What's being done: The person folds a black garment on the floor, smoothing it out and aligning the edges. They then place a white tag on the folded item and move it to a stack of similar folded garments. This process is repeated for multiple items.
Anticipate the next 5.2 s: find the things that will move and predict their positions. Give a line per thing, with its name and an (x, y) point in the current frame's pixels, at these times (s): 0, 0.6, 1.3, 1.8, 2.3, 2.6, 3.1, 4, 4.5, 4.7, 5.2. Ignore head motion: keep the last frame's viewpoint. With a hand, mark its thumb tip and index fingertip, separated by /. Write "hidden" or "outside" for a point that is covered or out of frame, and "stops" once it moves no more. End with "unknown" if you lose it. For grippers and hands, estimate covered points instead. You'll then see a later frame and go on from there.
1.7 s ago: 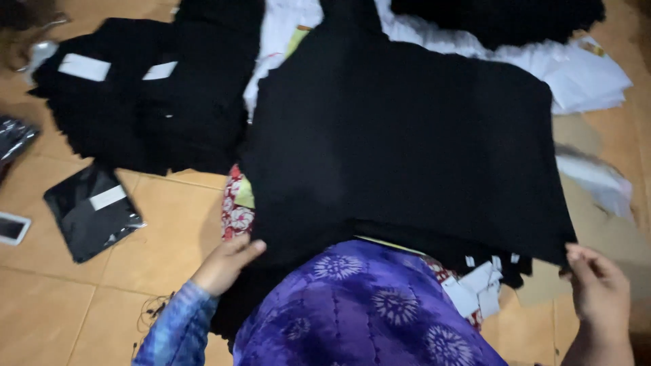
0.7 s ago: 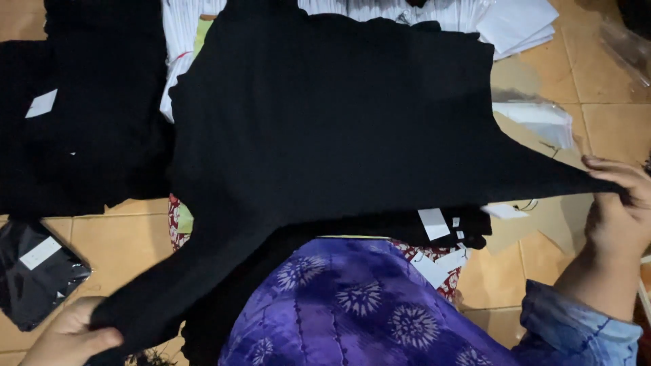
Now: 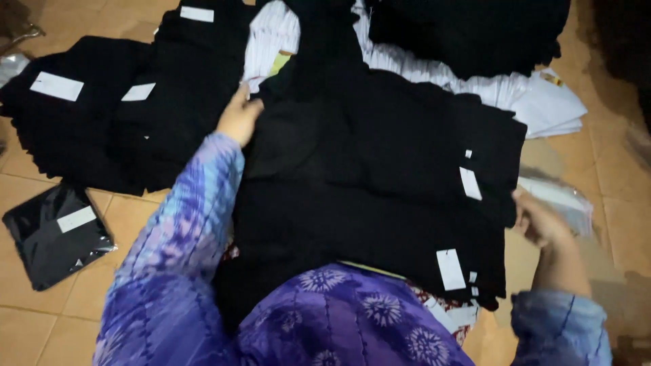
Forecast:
black long-sleeved shirt: (376, 132) (377, 136) (379, 143) (384, 144) (383, 141) (383, 145) (379, 146) (359, 166) (354, 172) (341, 158) (361, 154)
white hang tag: (470, 183) (479, 197) (465, 220) (464, 227) (475, 223) (463, 265) (459, 269) stops
left hand: (258, 106)/(247, 87) (238, 141)/(239, 154) (250, 156)/(235, 158) (255, 152)/(240, 148) (262, 135)/(259, 122) (265, 139)/(258, 126) (251, 149)/(246, 144) (274, 156)/(248, 122) (276, 161)/(243, 128) (274, 164)/(253, 136) (261, 161)/(257, 158)
right hand: (521, 189)/(521, 217) (521, 210)/(516, 211) (504, 221)/(501, 227) (503, 218)/(498, 228) (480, 214)/(479, 220) (479, 261)/(477, 274) (508, 219)/(505, 216) (461, 171)/(460, 158) (326, 64)/(321, 52) (398, 0)/outside outside

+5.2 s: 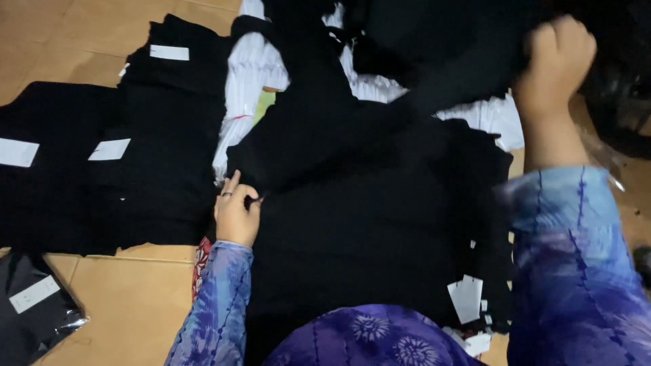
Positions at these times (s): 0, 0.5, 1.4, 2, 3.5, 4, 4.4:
black long-sleeved shirt: (366, 193) (372, 188) (371, 186) (375, 190) (377, 189) (380, 189) (375, 190)
left hand: (257, 203)/(253, 202) (258, 202)/(252, 190) (251, 200)/(251, 192) (248, 199)/(252, 191) (358, 213)/(363, 183) (355, 222)/(357, 174) (295, 218)/(292, 179)
right hand: (525, 38)/(532, 44) (495, 194)/(498, 194) (475, 205)/(483, 202) (539, 191)/(532, 195) (507, 217)/(502, 204) (454, 206)/(472, 181) (472, 230)/(484, 206)

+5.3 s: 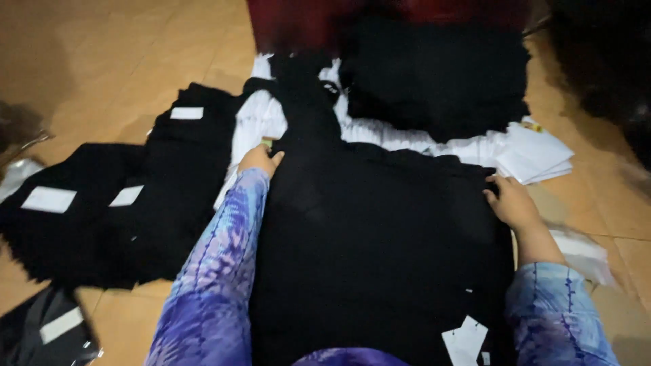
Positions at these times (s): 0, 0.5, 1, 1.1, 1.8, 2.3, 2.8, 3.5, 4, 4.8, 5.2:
black long-sleeved shirt: (381, 224) (378, 217) (371, 239) (370, 240) (358, 247) (346, 248) (346, 255) (360, 244) stops
left hand: (280, 155)/(268, 153) (276, 133)/(270, 133) (248, 234)/(251, 226) (248, 237)/(251, 230) (266, 243)/(265, 233) (260, 246)/(264, 243) (257, 245)/(267, 238) (259, 231)/(254, 231) stops
right hand: (488, 194)/(488, 181) (510, 190)/(515, 188) (524, 261)/(525, 257) (530, 261)/(531, 257) (451, 203)/(453, 194) (277, 199)/(268, 194) (459, 279)/(474, 255) (529, 265)/(529, 232) (504, 248)/(508, 249) (509, 250)/(510, 256) (536, 250)/(545, 260)

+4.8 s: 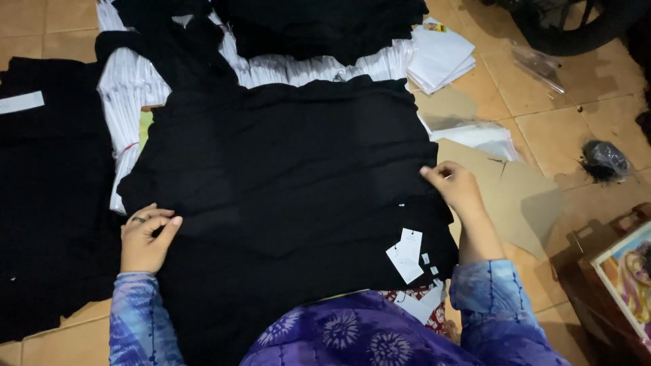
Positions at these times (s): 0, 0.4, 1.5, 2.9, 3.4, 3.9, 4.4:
black long-sleeved shirt: (297, 205) (298, 208) (297, 208) (302, 206) (290, 207) (283, 208) (278, 207)
left hand: (178, 219)/(175, 230) (180, 221)/(177, 231) (189, 227)/(170, 227) (187, 226)/(178, 220) (188, 226)/(179, 221) (190, 225)/(182, 219) (190, 224)/(183, 218)
right hand: (433, 172)/(435, 177) (454, 165)/(462, 173) (426, 170)/(423, 153) (435, 175)/(438, 157) (397, 161)/(386, 141) (358, 189)/(362, 159) (347, 182)/(350, 160)

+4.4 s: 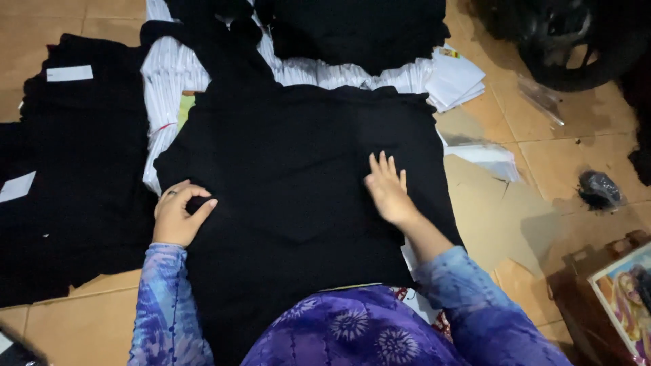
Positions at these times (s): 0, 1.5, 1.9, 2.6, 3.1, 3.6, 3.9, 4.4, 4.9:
black long-sleeved shirt: (300, 195) (279, 205) (253, 210) (258, 200) (318, 195) (310, 191) (306, 191) (308, 190) (313, 192)
white hang tag: hidden (380, 244) (241, 267) (236, 263) (281, 255) (281, 255) (286, 261) (295, 271) (258, 164)
left hand: (213, 204)/(207, 198) (367, 187)/(353, 173) (227, 210)/(209, 193) (213, 197)/(198, 190) (256, 186)/(240, 147) (293, 191)/(291, 166) (294, 189)/(291, 164) (298, 190)/(293, 163) (276, 189)/(237, 156)
right hand: (369, 175)/(372, 156) (371, 230)/(357, 205) (392, 235)/(370, 220) (296, 191)/(302, 175) (377, 167)/(388, 138) (324, 189)/(323, 161) (285, 262)/(286, 260) (310, 290)/(303, 282) (354, 168)/(359, 143)

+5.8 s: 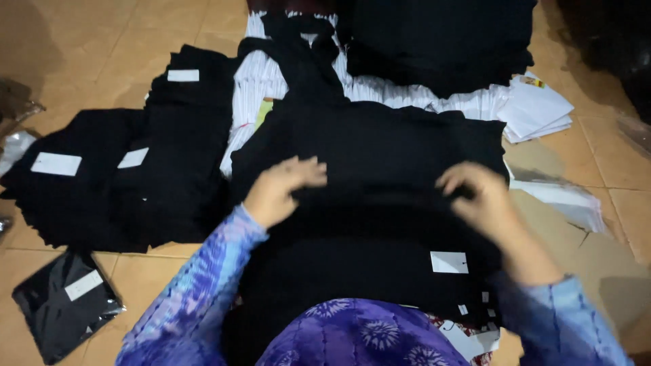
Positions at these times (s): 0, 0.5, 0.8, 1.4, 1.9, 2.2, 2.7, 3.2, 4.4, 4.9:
black long-sleeved shirt: (371, 188) (355, 200) (346, 201) (338, 205) (329, 206) (332, 210) (335, 209) (329, 213) (330, 212) (337, 212)
white hang tag: (300, 159) (300, 159) (300, 159) (297, 158) (292, 152) (298, 155) (301, 163) (303, 180) (304, 192) (304, 192)
left hand: (296, 194)/(325, 179) (320, 227)/(330, 212) (305, 184)/(293, 178) (311, 176)/(309, 162) (311, 183)/(292, 151) (309, 189)/(299, 155) (306, 183)/(303, 166) (299, 186)/(292, 153) (294, 183)/(290, 181) (310, 209)/(293, 201)
right hand: (457, 204)/(448, 195) (404, 197)/(400, 191) (382, 180)/(377, 173) (355, 204)/(345, 196) (306, 191)/(300, 168) (328, 153)/(303, 137) (325, 151)/(316, 151) (305, 198)/(317, 179) (344, 215)/(323, 207) (377, 194)/(372, 180)

